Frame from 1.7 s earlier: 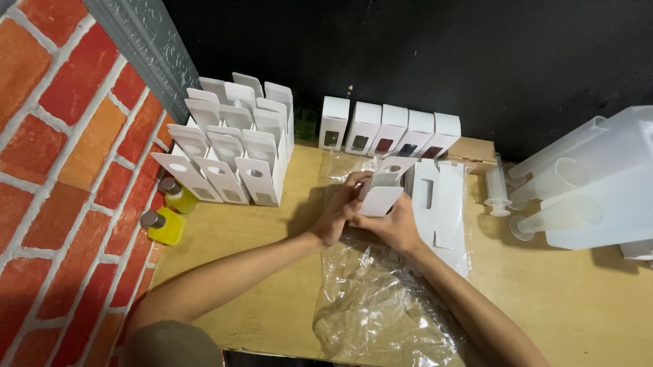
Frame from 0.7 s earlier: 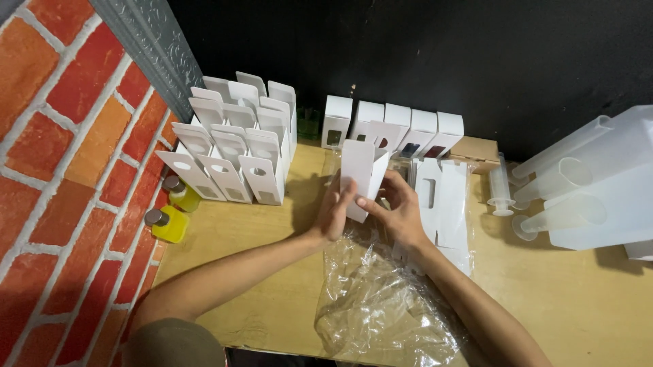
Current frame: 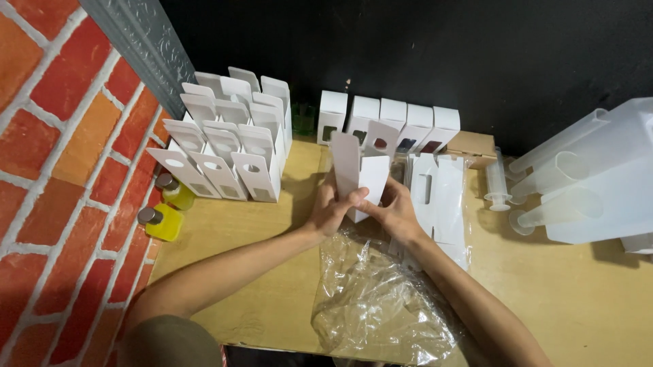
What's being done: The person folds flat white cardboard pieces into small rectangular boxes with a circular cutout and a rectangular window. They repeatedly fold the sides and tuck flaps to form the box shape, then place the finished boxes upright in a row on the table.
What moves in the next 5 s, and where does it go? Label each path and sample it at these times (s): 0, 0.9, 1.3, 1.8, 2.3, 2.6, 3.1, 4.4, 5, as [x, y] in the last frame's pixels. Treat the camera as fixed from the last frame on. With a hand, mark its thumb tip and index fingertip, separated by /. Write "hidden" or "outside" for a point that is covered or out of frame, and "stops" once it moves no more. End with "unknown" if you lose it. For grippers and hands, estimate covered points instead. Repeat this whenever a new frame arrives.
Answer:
white cardboard window box: [361, 175] [367, 171] [362, 188] [363, 196] [350, 191] [359, 186] [366, 172] [358, 173] [364, 166]
left hand: [370, 192]/[360, 168] [358, 188]/[355, 157] [343, 194]/[346, 153] [350, 192]/[358, 153] [357, 190]/[349, 163] [356, 180]/[361, 158] [364, 194]/[352, 164] [350, 176]/[358, 163] [370, 190]/[370, 165]
right hand: [354, 204]/[362, 182] [358, 194]/[380, 175] [371, 193]/[390, 168] [368, 191]/[377, 167] [366, 196]/[362, 165] [368, 194]/[375, 159] [368, 195]/[367, 179] [364, 192]/[363, 173] [362, 194]/[376, 166]

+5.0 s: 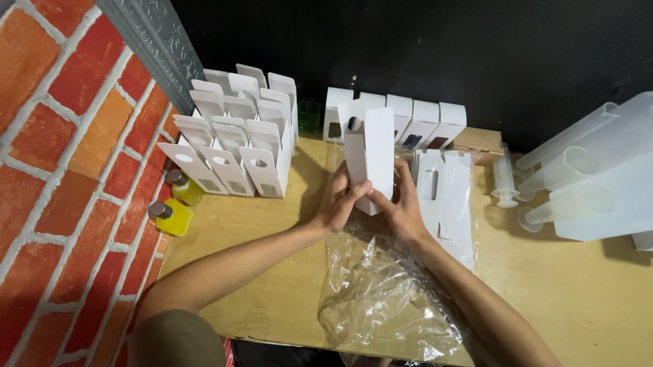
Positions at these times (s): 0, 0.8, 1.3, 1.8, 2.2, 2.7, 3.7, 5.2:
left hand: [376, 183]/[375, 159] [370, 181]/[375, 165] [374, 183]/[370, 175] [378, 186]/[372, 174] [378, 184]/[371, 170] [379, 188]/[372, 168] [368, 180]/[366, 152] [366, 176]/[367, 170]
right hand: [367, 188]/[381, 160] [365, 191]/[371, 168] [359, 195]/[370, 168] [361, 196]/[371, 165] [363, 193]/[370, 162] [360, 196]/[367, 165] [374, 188]/[385, 159] [369, 188]/[370, 159]

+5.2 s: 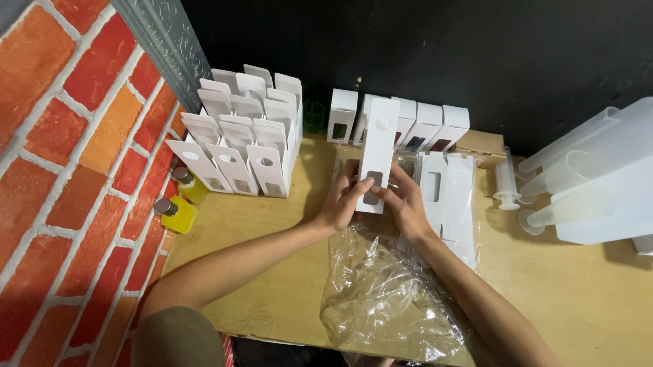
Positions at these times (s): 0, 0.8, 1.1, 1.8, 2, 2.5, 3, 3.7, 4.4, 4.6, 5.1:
white cardboard window box: [377, 159] [374, 161] [375, 161] [381, 163] [382, 164] [381, 164] [384, 194] [383, 205] [379, 197] [389, 175] [428, 159]
left hand: [371, 175]/[372, 170] [373, 179]/[372, 173] [373, 181]/[373, 175] [378, 186]/[374, 172] [378, 187]/[374, 173] [377, 186]/[374, 173] [373, 197]/[380, 166] [361, 194]/[383, 171] [360, 193]/[382, 168] [365, 199]/[371, 156] [371, 212]/[373, 204]
right hand: [373, 187]/[375, 159] [372, 190]/[372, 161] [373, 192]/[374, 161] [381, 196]/[374, 165] [379, 194]/[373, 166] [377, 195]/[372, 168] [377, 213]/[382, 171] [372, 225]/[382, 177] [359, 206]/[380, 174] [372, 193]/[381, 177] [400, 182]/[425, 151]

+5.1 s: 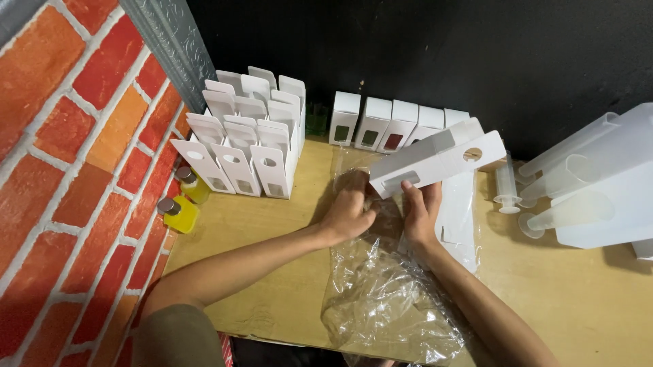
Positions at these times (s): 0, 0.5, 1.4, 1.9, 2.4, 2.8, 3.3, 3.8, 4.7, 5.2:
white cardboard window box: [431, 162] [348, 188] [203, 201] [199, 187] stops
clear plastic bag: [391, 282] [391, 282] [391, 282] [391, 282] [391, 282] [391, 282] [391, 282] [391, 282] [379, 259] [394, 214]
left hand: [372, 215]/[374, 206] [387, 236]/[381, 220] [381, 228]/[387, 213] [383, 228]/[387, 214] [382, 228]/[386, 215] [382, 227]/[388, 214] [382, 228]/[386, 216] [388, 220]/[390, 216] [372, 186]/[375, 181] [375, 181]/[379, 172]
right hand: [402, 184]/[427, 154] [337, 219]/[358, 190] [219, 234]/[228, 198] [209, 220]/[224, 186] [210, 220]/[225, 187] [207, 220]/[223, 190] [210, 224]/[225, 205] [335, 300]/[343, 304] [414, 264]/[411, 255] [417, 225]/[412, 201]

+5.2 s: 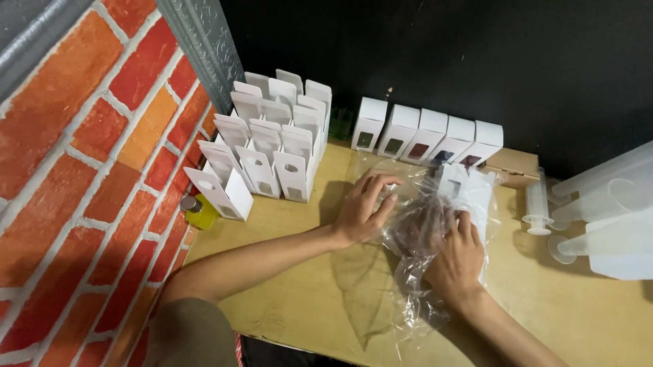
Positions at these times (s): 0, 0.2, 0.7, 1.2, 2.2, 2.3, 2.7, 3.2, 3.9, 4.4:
white cardboard box blank: hidden hidden [452, 208] [437, 217] [475, 304] [490, 297] [548, 251] [553, 213] [428, 230] [393, 277]
clear plastic bag: [418, 240] [418, 238] [413, 250] [410, 260] [435, 253] [441, 253] [470, 269] [481, 261] [468, 293] [448, 309]
left hand: [398, 195]/[402, 186] [399, 197]/[403, 189] [391, 201]/[405, 175] [390, 198]/[407, 176] [385, 199]/[400, 178] [385, 205]/[402, 182] [388, 200]/[406, 183] [382, 203]/[400, 188] [404, 213]/[402, 191] [397, 210]/[405, 191]
right hand: [438, 243]/[435, 217] [443, 251]/[438, 218] [446, 259]/[437, 218] [439, 258]/[449, 239] [514, 321]/[513, 308] [536, 304]/[541, 294] [597, 225]/[632, 208] [635, 176]/[634, 173] [447, 208]/[449, 209] [426, 226]/[426, 229]

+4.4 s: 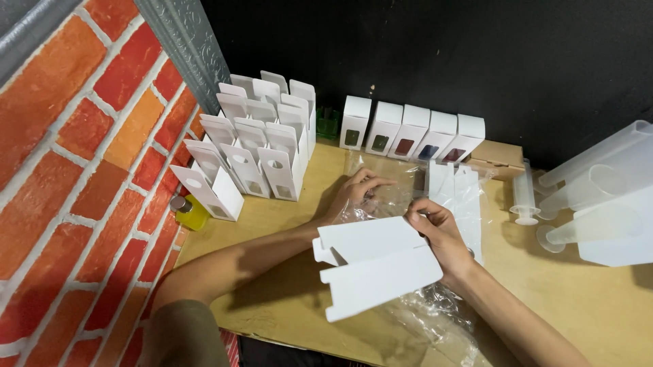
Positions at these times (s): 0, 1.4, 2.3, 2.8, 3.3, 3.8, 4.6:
white cardboard box blank: [377, 265] [406, 219] [406, 193] [407, 185] [407, 201] [417, 191] [452, 181]
clear plastic bag: [434, 296] [420, 292] [419, 289] [413, 285] [403, 293] stops
left hand: [383, 201]/[391, 183] [345, 222]/[355, 217] [406, 361]/[462, 333] [408, 265]/[406, 267] [410, 244]/[428, 184] [412, 238]/[404, 164] [409, 236]/[405, 182]
right hand: [408, 213]/[408, 217] [446, 186]/[457, 180] [459, 177]/[463, 177] [442, 180]/[451, 171] [440, 190]/[440, 178] [443, 247]/[422, 177] [415, 222]/[435, 174]

